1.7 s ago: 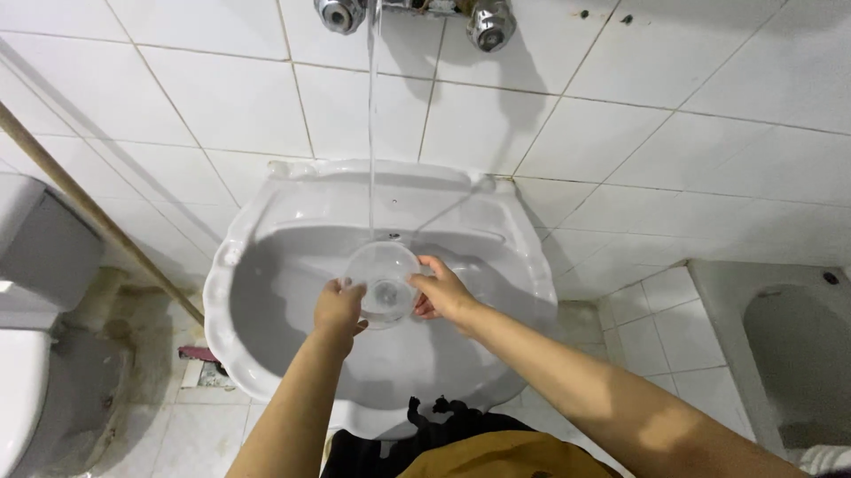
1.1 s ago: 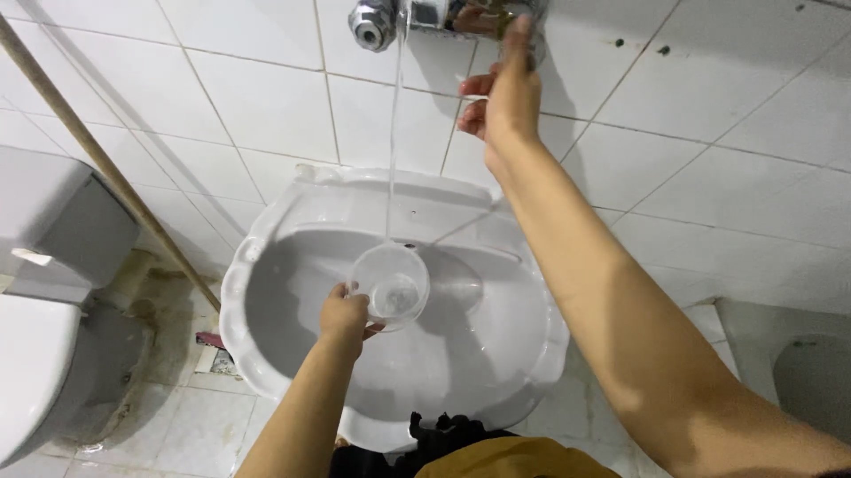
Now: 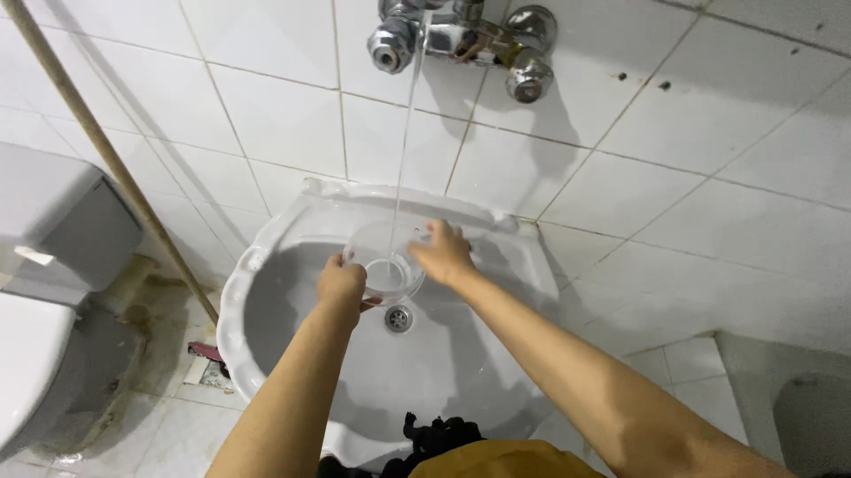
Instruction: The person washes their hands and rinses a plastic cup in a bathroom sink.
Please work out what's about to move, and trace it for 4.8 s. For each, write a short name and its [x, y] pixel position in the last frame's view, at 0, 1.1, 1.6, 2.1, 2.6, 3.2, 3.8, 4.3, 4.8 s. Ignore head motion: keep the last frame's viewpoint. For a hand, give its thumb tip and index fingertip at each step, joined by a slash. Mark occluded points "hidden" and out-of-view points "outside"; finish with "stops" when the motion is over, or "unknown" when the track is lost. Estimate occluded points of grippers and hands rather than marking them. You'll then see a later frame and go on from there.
clear plastic cup: [386, 263] [396, 317] [390, 300] [384, 298] [378, 292] stops
left hand: [359, 275]/[347, 254] [375, 325]/[369, 327] [375, 318]/[355, 308] [370, 316]/[350, 293] [352, 329]/[353, 276] [258, 320]/[273, 296] [258, 324]/[262, 319] [283, 356]/[286, 339] [303, 370]/[293, 366]
right hand: [409, 246]/[430, 225] [420, 309]/[423, 310] [409, 311]/[413, 302] [406, 308]/[417, 296] [390, 314]/[414, 285] [422, 388]/[433, 361] [416, 389]/[421, 398] [423, 401]/[425, 397] [456, 394]/[456, 392]

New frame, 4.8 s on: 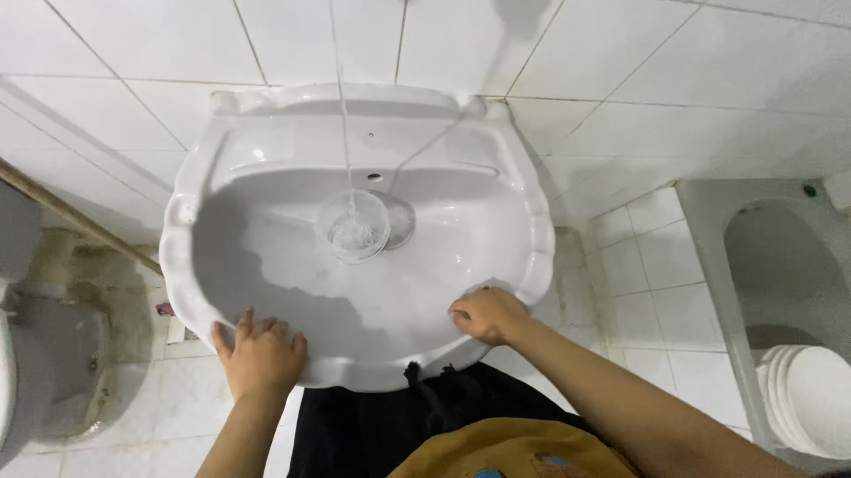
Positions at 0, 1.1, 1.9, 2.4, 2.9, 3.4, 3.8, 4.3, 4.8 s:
clear plastic cup: [355, 226] [355, 226] [355, 226] [355, 226] [355, 226] [356, 225] [355, 228] [456, 221] [535, 144]
left hand: [294, 334]/[282, 330] [322, 307]/[320, 307] [364, 103]/[370, 129] [409, 108]/[394, 128] [334, 195]/[330, 200] [337, 247]/[318, 219] [330, 255]/[325, 245] [364, 211]/[361, 215] [376, 163]/[384, 178]
right hand: [458, 318]/[457, 315] [436, 289]/[434, 287] [379, 136]/[341, 135] [347, 127]/[329, 136] [389, 196]/[393, 218] [359, 242]/[389, 241] [366, 243]/[389, 242] [480, 207]/[503, 214] [557, 93]/[575, 102]

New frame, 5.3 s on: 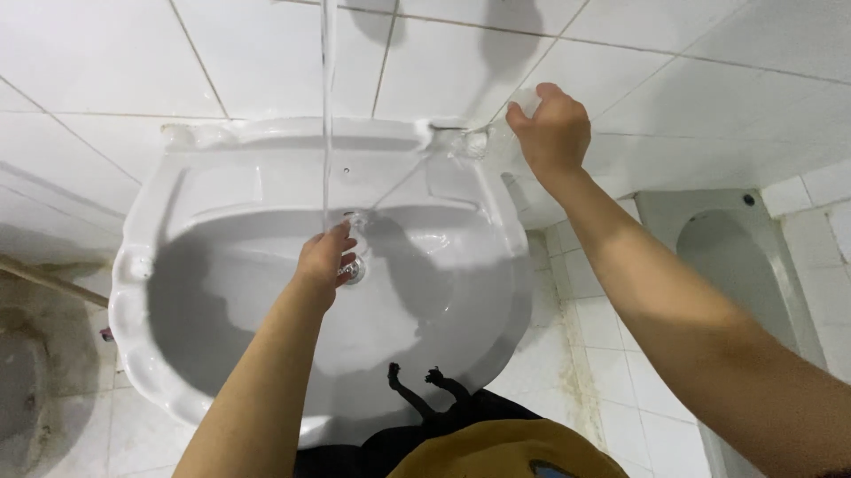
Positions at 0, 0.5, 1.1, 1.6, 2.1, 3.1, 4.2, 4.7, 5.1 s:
clear plastic cup: [512, 143] [450, 138] [383, 140] [338, 255] [334, 246] [325, 257] [345, 256] [344, 267] [345, 230]
left hand: [345, 224]/[347, 233] [323, 237]/[326, 247] [280, 262]/[289, 273] [266, 241]/[285, 251] [264, 216]/[294, 217] [271, 215]/[276, 204] [259, 286]/[273, 291] [306, 244]/[306, 249] [305, 228]/[302, 229]
right hand: [513, 109]/[540, 94] [440, 98]/[464, 73] [393, 141]/[416, 125] [357, 262]/[368, 250] [366, 238]/[367, 242] [341, 286]/[365, 256] [352, 294]/[377, 260] [381, 299]/[380, 246] [418, 243]/[416, 220]

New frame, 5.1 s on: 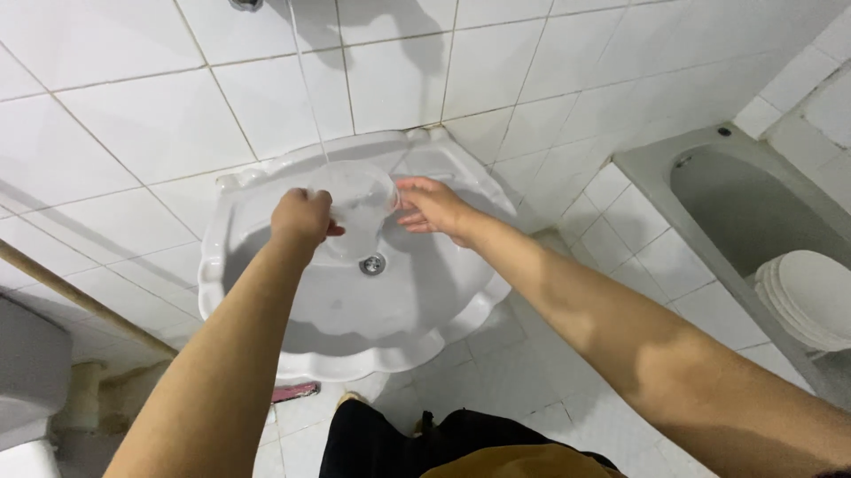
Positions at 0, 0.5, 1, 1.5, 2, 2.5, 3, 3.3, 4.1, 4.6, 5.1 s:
clear plastic cup: [352, 210] [353, 191] [353, 198] [357, 199] [348, 193] [333, 191] [335, 181] [336, 181] [352, 204] [338, 186] [335, 180]
left hand: [322, 198]/[321, 207] [331, 186]/[334, 201] [339, 216]/[319, 224] [339, 206]/[322, 204] [331, 206]/[314, 202] [314, 200]/[301, 196] [313, 189]/[299, 185] [310, 191]/[297, 188] [334, 224]/[317, 220] [331, 204]/[314, 198] [319, 201]/[297, 185]
right hand: [401, 193]/[399, 187] [365, 181]/[368, 187] [365, 206]/[375, 212] [368, 205]/[383, 204] [359, 204]/[369, 201] [349, 199]/[357, 202] [352, 185]/[353, 200] [350, 183]/[370, 199] [367, 233]/[361, 237] [348, 197]/[355, 186] [349, 197]/[359, 174]

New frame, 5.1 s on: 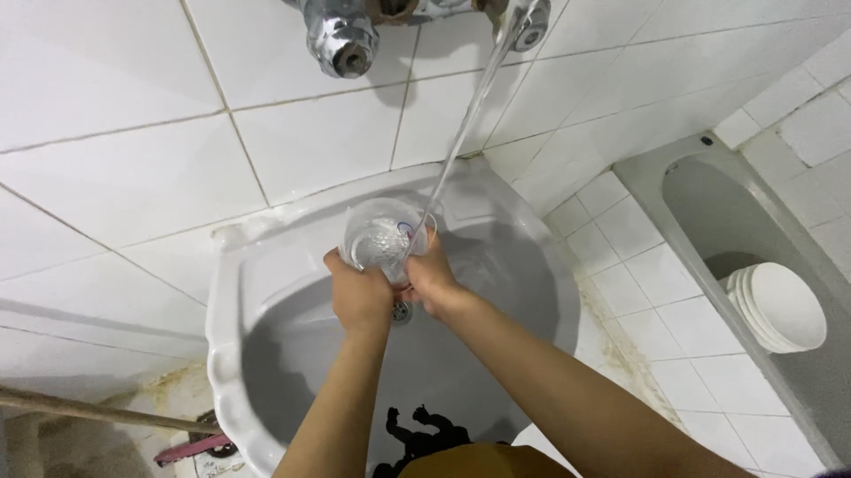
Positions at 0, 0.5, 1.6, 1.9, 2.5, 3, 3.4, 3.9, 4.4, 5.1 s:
clear plastic cup: [384, 239] [384, 242] [386, 244] [386, 242] [381, 237] [379, 235] [386, 239] [404, 286] [400, 294] [399, 298]
left hand: [370, 270]/[337, 247] [372, 274]/[344, 260] [370, 273]/[342, 257] [369, 277]/[338, 258] [369, 274]/[340, 257] [367, 267]/[340, 255] [371, 278]/[348, 261] [378, 318]/[359, 288] [373, 329]/[353, 295] [370, 315]/[358, 308]
right hand: [404, 261]/[409, 226] [406, 260]/[409, 231] [406, 259]/[412, 233] [408, 269]/[411, 233] [403, 252]/[410, 227] [408, 254]/[410, 225] [409, 266]/[413, 233] [421, 314]/[429, 279] [417, 322]/[424, 287] [444, 293]/[479, 238]

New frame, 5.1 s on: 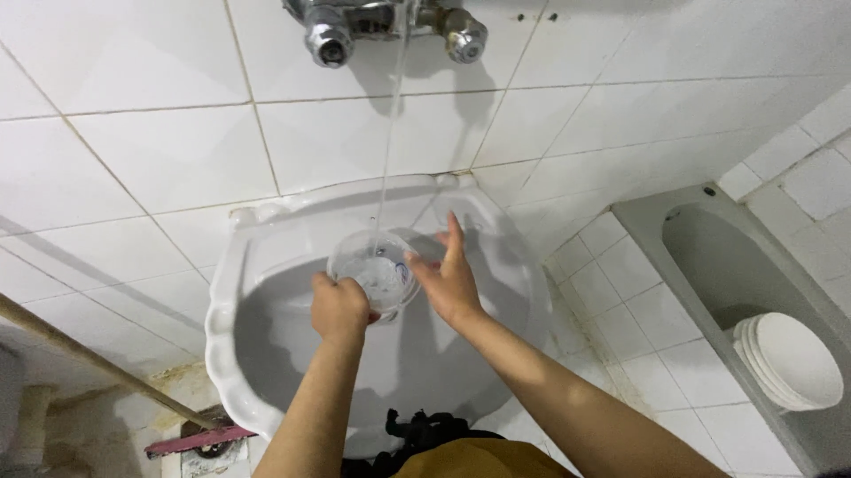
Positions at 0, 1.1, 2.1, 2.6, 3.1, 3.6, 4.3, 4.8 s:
clear plastic cup: [372, 272] [485, 331] [563, 227] [580, 70] [571, 213] [598, 179] [565, 196] [502, 268]
left hand: [344, 282]/[336, 279] [347, 285]/[347, 288] [401, 134]/[419, 137] [400, 185]/[412, 191] [397, 216]/[409, 222] [387, 225]/[402, 235] [392, 229]/[402, 238] [385, 182]/[398, 179]
right hand: [405, 260]/[443, 221] [491, 326]/[498, 308] [567, 199]/[584, 192] [591, 44]/[618, 31] [574, 182]/[597, 170] [581, 148]/[601, 134] [552, 180]/[576, 162] [503, 261]/[505, 244]

